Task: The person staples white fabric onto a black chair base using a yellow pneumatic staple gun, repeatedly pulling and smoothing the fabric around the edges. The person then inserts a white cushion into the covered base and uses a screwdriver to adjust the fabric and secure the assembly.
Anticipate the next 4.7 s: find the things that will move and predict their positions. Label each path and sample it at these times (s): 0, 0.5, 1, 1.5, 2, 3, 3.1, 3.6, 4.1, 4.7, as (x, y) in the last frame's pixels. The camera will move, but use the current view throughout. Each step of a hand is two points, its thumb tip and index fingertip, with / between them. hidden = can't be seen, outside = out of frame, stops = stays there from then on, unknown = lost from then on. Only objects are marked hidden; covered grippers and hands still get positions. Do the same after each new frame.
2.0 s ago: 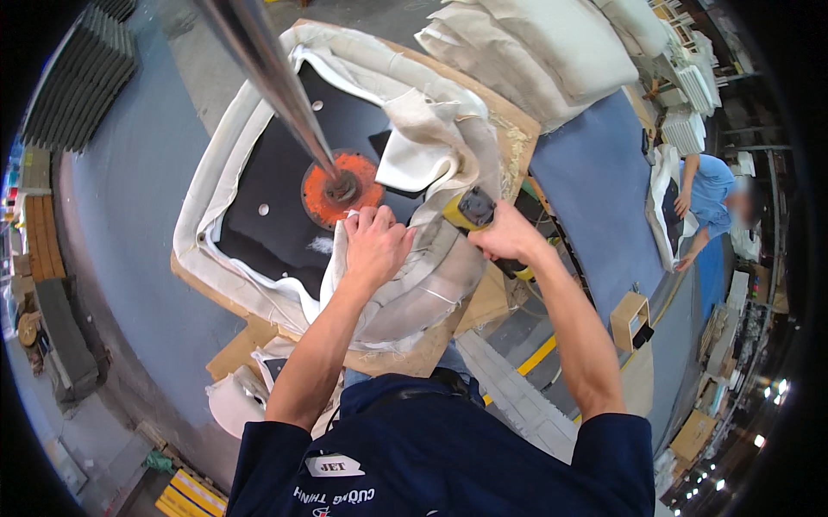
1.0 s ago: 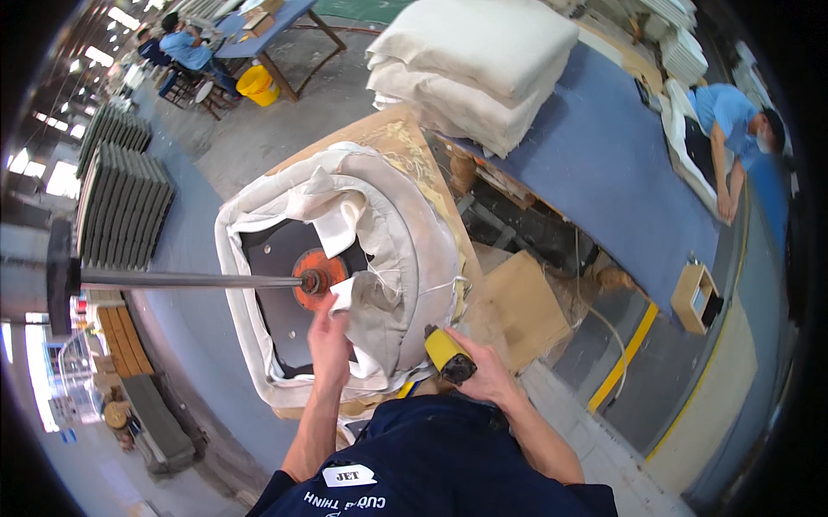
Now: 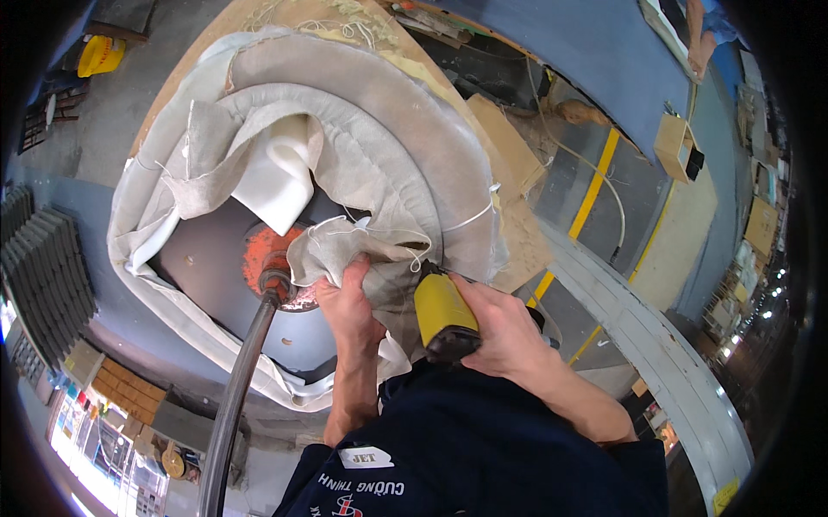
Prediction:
yellow pneumatic staple gun: (445, 317) (446, 315) (443, 323) (466, 311) (483, 309) (437, 314) (440, 317) (550, 311) (708, 249) (707, 116)
left hand: (363, 254)/(358, 236) (366, 238)/(357, 212) (372, 211)/(360, 186) (354, 208)/(335, 192) (386, 254)/(387, 277) (373, 227)/(378, 226) (374, 223)/(379, 222) (368, 240)/(369, 243) (647, 249)/(639, 240) (702, 205)/(677, 141)
right hand: (459, 346)/(453, 273) (456, 349)/(457, 269) (446, 343)/(451, 269) (468, 345)/(474, 272) (479, 333)/(483, 274) (452, 348)/(454, 273) (452, 349)/(455, 277) (539, 328)/(546, 278) (716, 269)/(689, 244) (713, 89)/(696, 62)

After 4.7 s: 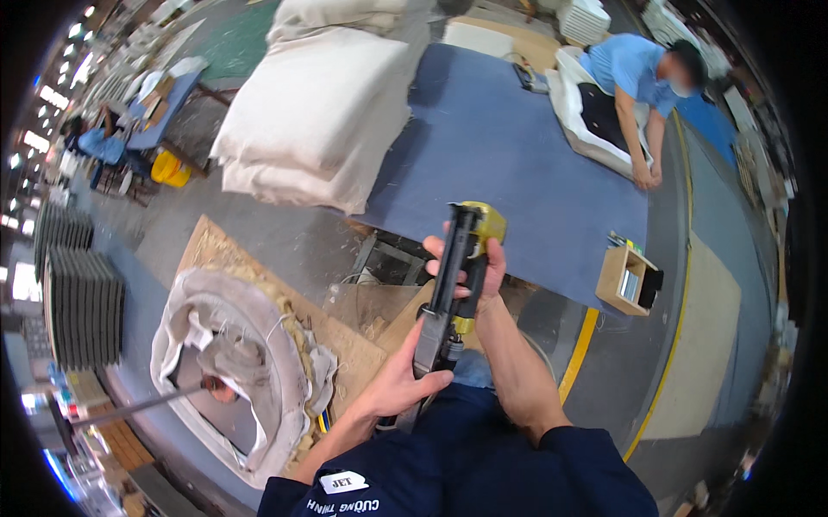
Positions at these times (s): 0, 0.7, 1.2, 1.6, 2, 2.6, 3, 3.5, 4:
yellow pneumatic staple gun: (463, 278) (418, 279) (476, 255) (469, 258) (490, 263) (445, 269) (358, 304) (366, 306) (357, 281)
strip of metal staples: hidden hidden hidden hidden (641, 274) (642, 147) (361, 201) (328, 255) (316, 233)
left hand: (441, 377)/(431, 320) (428, 322)/(402, 294) (489, 295)/(458, 268) (485, 299)/(455, 286) (519, 314)/(487, 286) (471, 326)/(437, 286) (411, 360)/(367, 322) (418, 362)/(373, 324) (412, 348)/(369, 306)
right hand: (480, 237)/(429, 229) (619, 290)/(618, 287) (613, 284)/(613, 275) (619, 280)/(620, 275) (641, 279)/(643, 274) (636, 165)/(622, 146) (355, 172)/(346, 163) (316, 260)/(314, 245) (320, 237)/(316, 228)

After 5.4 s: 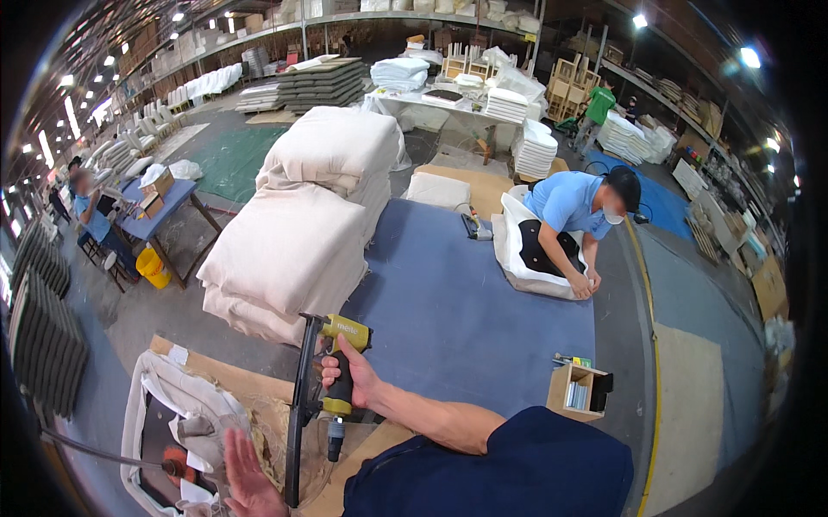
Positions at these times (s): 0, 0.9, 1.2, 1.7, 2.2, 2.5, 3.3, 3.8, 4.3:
yellow pneumatic staple gun: (331, 375) (407, 364) (400, 405) (341, 467) (290, 496) (262, 478) (250, 481) (228, 474) (220, 466)
fabric-covered chair seat with black base: (181, 446) (177, 451) (182, 453) (167, 463) (173, 456) (171, 452) (164, 431) stops
wooden turntable with padded seat mold: (207, 439) (205, 452) (215, 459) (184, 468) (200, 456) (208, 456) (231, 466) stops
left hand: (225, 499)/(223, 442) outside (238, 515)/outside (261, 507)/(238, 503) (225, 473)/(220, 483) (221, 464)/(223, 479) (217, 454)/(219, 454) stops
right hand: (341, 334)/(327, 348) (400, 385)/(398, 370) (409, 424)/(403, 409) (351, 479)/(326, 462) (299, 507)/(275, 482) (267, 492)/(253, 461) (251, 497)/(249, 462) (226, 490)/(231, 454) (219, 482)/(226, 447)

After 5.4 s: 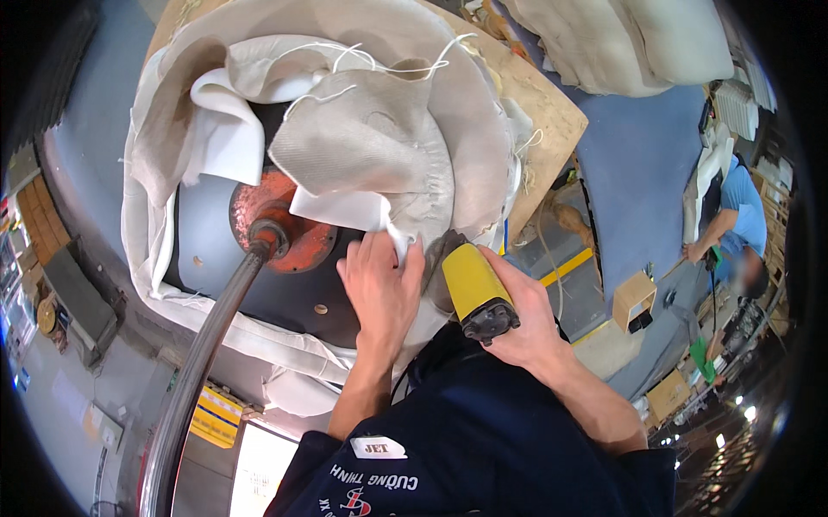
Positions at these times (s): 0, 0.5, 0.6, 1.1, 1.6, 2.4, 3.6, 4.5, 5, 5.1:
yellow pneumatic staple gun: (476, 290) (445, 285) (448, 289) (428, 303) (425, 265) (456, 269) (448, 301) (593, 225) (604, 157) (611, 160)
fabric-covered chair seat with black base: (295, 204) (279, 195) (277, 194) (279, 204) (268, 243) (285, 270) (297, 252) (269, 239) (282, 232) (282, 238)
wooden turntable with padded seat mold: (334, 181) (334, 181) (334, 181) (334, 181) (334, 181) (334, 181) (334, 181) (299, 180) (315, 181) (317, 173)
left hand: (413, 258)/(395, 256) (409, 227)/(395, 230) (406, 225)/(395, 226) (414, 196)/(405, 184) (386, 190)/(375, 171) (453, 281)/(428, 239) (449, 281)/(422, 244) (361, 339)/(355, 308) (406, 299)/(362, 305) (399, 303)/(353, 307)
right hand: (469, 314)/(480, 249) (445, 317)/(450, 241) (448, 320)/(450, 243) (440, 332)/(439, 255) (436, 293)/(433, 249) (435, 264)/(446, 263) (428, 293)/(431, 281) (589, 210)/(597, 202) (592, 138)/(608, 135) (588, 137)/(602, 124)

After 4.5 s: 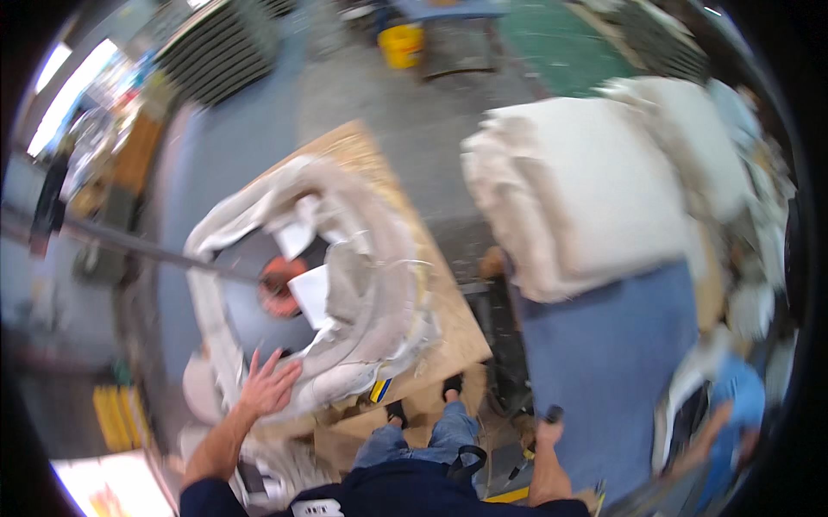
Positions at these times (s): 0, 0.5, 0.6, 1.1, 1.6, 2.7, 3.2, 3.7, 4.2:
yellow pneumatic staple gun: (543, 433) (575, 375) (572, 372) (576, 371) stops
fabric-covered chair seat with black base: (291, 282) (299, 280) (299, 282) (302, 276) (307, 268) (315, 263) (318, 255) (314, 268) (299, 310)
wooden turntable with padded seat mold: (326, 287) (334, 292) (338, 288) (348, 286) (340, 278) stops
left hand: (293, 393)/(304, 367) (337, 380)/(309, 365) (332, 381)/(303, 362) (287, 362)/(272, 338) (282, 351)/(273, 329) (288, 338)/(273, 317) (290, 344)/(283, 335) (265, 333)/(273, 331) (206, 342)/(213, 316)
right hand: (542, 417)/(554, 413) (567, 357)/(585, 356) (556, 350)/(574, 341) (429, 285)/(442, 256) (390, 319)/(405, 295) (378, 335)/(395, 307) (376, 333)/(379, 310) (382, 321)/(384, 322) (512, 287)/(471, 235)

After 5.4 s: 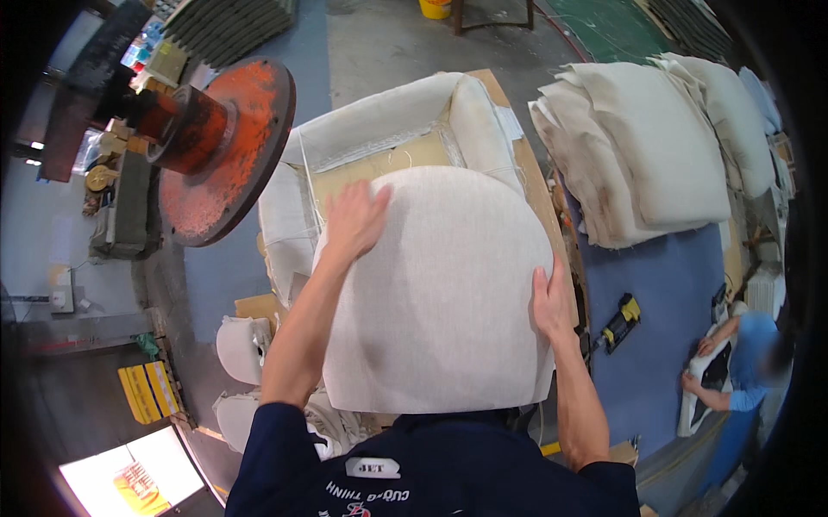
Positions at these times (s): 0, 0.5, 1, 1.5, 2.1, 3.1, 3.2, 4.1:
fabric-covered chair seat with black base: (437, 295) (430, 298) (406, 304) (395, 327) (425, 301) (222, 376) (228, 381) (252, 390)
left hand: (383, 191)/(363, 188) (412, 184)/(405, 166) (339, 373)/(319, 350) (337, 364)/(331, 350) (332, 347)/(330, 335) (271, 417)/(275, 408) (266, 420)/(269, 417) (302, 380)/(303, 372)
right hand: (538, 266)/(554, 250) (548, 262)/(555, 250) (503, 272)/(513, 238) (353, 214)/(358, 201) (553, 255)/(536, 252) (187, 307)/(193, 288) (211, 311)/(210, 294) (394, 351)/(393, 329)

